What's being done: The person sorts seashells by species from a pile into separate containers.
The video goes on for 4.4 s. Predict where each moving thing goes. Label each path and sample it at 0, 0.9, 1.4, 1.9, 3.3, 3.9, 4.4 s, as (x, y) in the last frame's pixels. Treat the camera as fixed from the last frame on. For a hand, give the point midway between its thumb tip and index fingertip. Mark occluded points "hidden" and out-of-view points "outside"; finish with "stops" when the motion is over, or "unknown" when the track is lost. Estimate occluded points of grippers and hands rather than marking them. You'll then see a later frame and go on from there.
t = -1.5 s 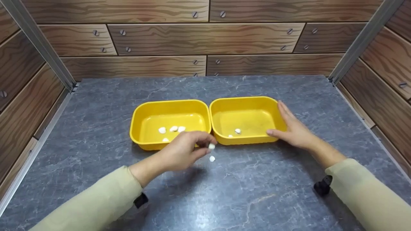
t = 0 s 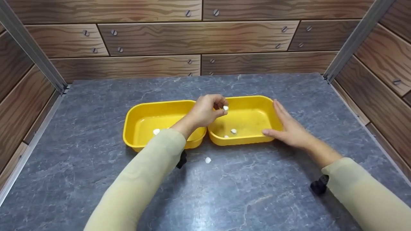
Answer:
small white seashell: (225, 108) (242, 116) stops
left hand: (233, 114) (236, 118) (229, 150) (218, 164) (214, 164) stops

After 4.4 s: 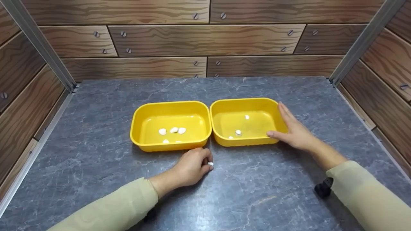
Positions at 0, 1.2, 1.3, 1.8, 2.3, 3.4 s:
small white seashell: (211, 164) (218, 161) (220, 157) (221, 124) (226, 108) (229, 113)
left hand: (217, 166) (224, 163) (226, 160) (230, 127) (234, 113) (237, 117)

